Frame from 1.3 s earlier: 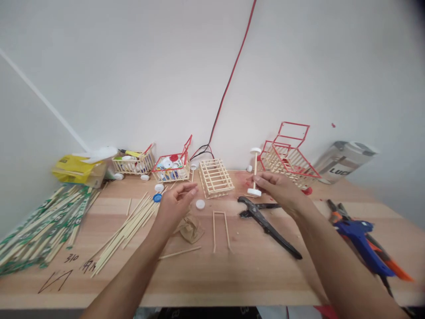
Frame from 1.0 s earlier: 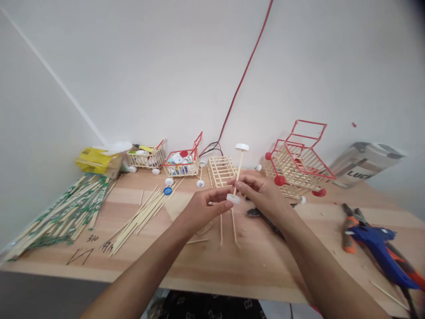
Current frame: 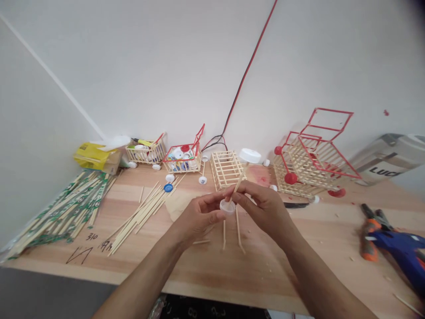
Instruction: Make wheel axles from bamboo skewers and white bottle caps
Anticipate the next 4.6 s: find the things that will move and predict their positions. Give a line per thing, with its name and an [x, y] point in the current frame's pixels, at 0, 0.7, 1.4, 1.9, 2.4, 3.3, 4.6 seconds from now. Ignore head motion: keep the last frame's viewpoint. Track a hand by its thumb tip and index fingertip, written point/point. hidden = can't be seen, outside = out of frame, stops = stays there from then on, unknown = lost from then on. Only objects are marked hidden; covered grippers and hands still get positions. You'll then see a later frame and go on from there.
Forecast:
left hand: [230, 216]/[231, 193] [231, 225]/[231, 214] [232, 225]/[234, 208] [230, 221]/[232, 212] [230, 225]/[234, 207] [229, 220]/[231, 206] [198, 194]/[198, 212]
right hand: [232, 194]/[230, 203] [229, 202]/[221, 207] [230, 200]/[224, 207] [231, 200]/[227, 205] [231, 199]/[227, 206] [230, 200]/[224, 205] [239, 187]/[234, 193]

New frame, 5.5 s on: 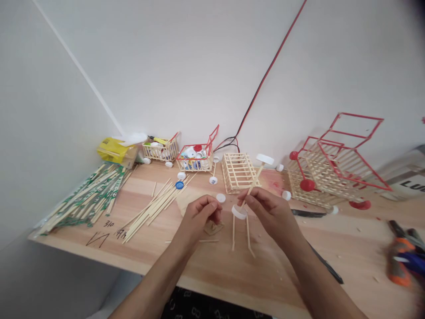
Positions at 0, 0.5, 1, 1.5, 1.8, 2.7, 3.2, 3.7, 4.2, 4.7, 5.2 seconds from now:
bamboo skewer axle with two white bottle caps: [252, 185] [252, 187] [252, 188] [252, 188] [249, 190] [249, 195] [249, 197] [249, 196] [252, 192] [259, 189] [260, 187]
left hand: [218, 203]/[220, 210] [207, 208]/[207, 212] [213, 200]/[214, 199] [227, 216]/[225, 196] [240, 231]/[237, 203] [235, 229]/[235, 212] [234, 229]/[233, 213] [234, 231]/[233, 209] [234, 229]/[231, 203] [217, 205]/[220, 202] [210, 198]/[212, 196]
right hand: [245, 197]/[240, 202] [243, 198]/[238, 203] [243, 199]/[239, 207] [243, 201]/[238, 205] [242, 202]/[236, 207] [240, 208]/[232, 210] [239, 209]/[230, 212] [240, 208]/[232, 211] [243, 205]/[235, 209] [248, 201]/[242, 207] [249, 199]/[243, 205]

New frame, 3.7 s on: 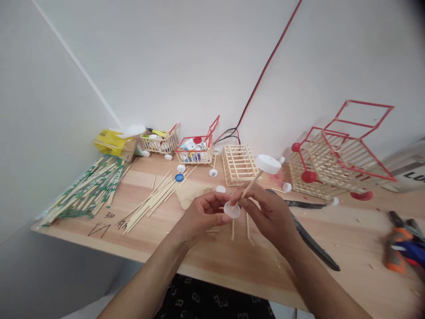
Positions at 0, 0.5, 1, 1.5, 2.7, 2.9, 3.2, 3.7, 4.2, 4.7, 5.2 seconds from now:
bamboo skewer axle with two white bottle caps: [250, 187] [252, 183] [260, 180] [261, 178] [240, 184] [240, 184] [240, 184] [269, 169] [280, 167] [284, 168] [266, 167]
left hand: [234, 221]/[233, 200] [234, 219]/[231, 194] [216, 196]/[220, 193] [210, 190]/[212, 187] [233, 216]/[225, 183] [234, 215]/[225, 183] [235, 215]/[226, 184] [210, 196]/[203, 212] [225, 207]/[207, 227] [205, 174]/[210, 192] [237, 178]/[238, 180]
right hand: [240, 199]/[232, 202] [243, 196]/[235, 200] [248, 192]/[242, 198] [249, 190]/[243, 195] [237, 196]/[229, 197] [236, 196]/[229, 198] [238, 194]/[231, 197] [265, 178]/[254, 176] [279, 176]/[267, 174] [282, 176]/[271, 174] [262, 175]/[253, 175]

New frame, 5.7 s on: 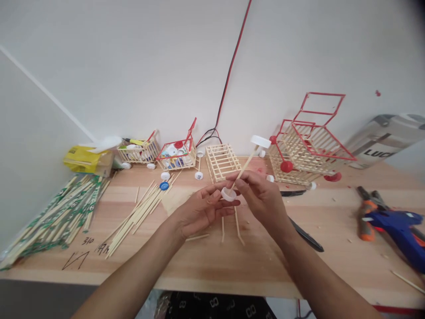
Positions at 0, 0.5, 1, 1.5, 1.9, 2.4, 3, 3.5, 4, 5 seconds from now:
bamboo skewer axle with two white bottle caps: [245, 167] [248, 170] [246, 172] [246, 173] [250, 167] [240, 174] [236, 175] [236, 176] [234, 176] [230, 178]
left hand: [222, 193]/[232, 184] [222, 192]/[232, 189] [224, 196]/[233, 187] [224, 198]/[233, 187] [225, 198]/[232, 180] [232, 210]/[229, 175] [232, 211]/[227, 176] [232, 208]/[225, 174] [234, 209]/[225, 174] [232, 204]/[221, 174]
right hand: [237, 182]/[227, 183] [238, 183]/[229, 185] [237, 185]/[227, 188] [236, 187]/[227, 189] [240, 182]/[232, 187] [233, 187]/[228, 190] [230, 187]/[228, 190] [230, 188]/[228, 192] [230, 188]/[226, 191] [230, 188]/[224, 192]

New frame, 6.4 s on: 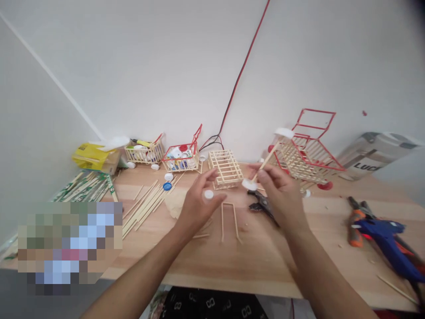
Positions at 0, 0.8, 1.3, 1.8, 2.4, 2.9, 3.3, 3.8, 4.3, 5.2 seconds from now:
bamboo skewer axle with two white bottle caps: [266, 160] [248, 172] hidden hidden [238, 173] stops
left hand: [224, 195]/[218, 171] [215, 205]/[219, 208] [221, 215]/[225, 218] [211, 212]/[216, 215] [200, 208]/[206, 212] [181, 221]/[188, 217] [176, 236]/[185, 228] [211, 279]/[222, 295] [176, 238]/[168, 259] [195, 229]/[195, 236]
right hand: [259, 172]/[250, 167] [246, 175]/[248, 175] unknown

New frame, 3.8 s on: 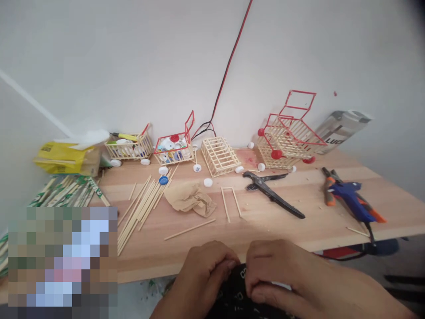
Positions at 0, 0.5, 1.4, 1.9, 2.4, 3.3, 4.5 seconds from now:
bamboo skewer axle with two white bottle caps: [236, 160] [236, 160] [234, 160] [241, 148] [253, 145] [255, 165] [250, 174]
left hand: [230, 258]/[242, 270] [192, 230]/[186, 251] [206, 218]/[206, 224] [216, 193]/[214, 199] [247, 185]/[238, 163] [240, 187]/[239, 172] [242, 193]/[239, 179]
right hand: [254, 293]/[255, 304] [356, 201]/[343, 217] [230, 154]/[230, 150] [240, 151]/[242, 150] [254, 149]/[251, 158] [244, 173]/[243, 174] [244, 177]/[241, 181]

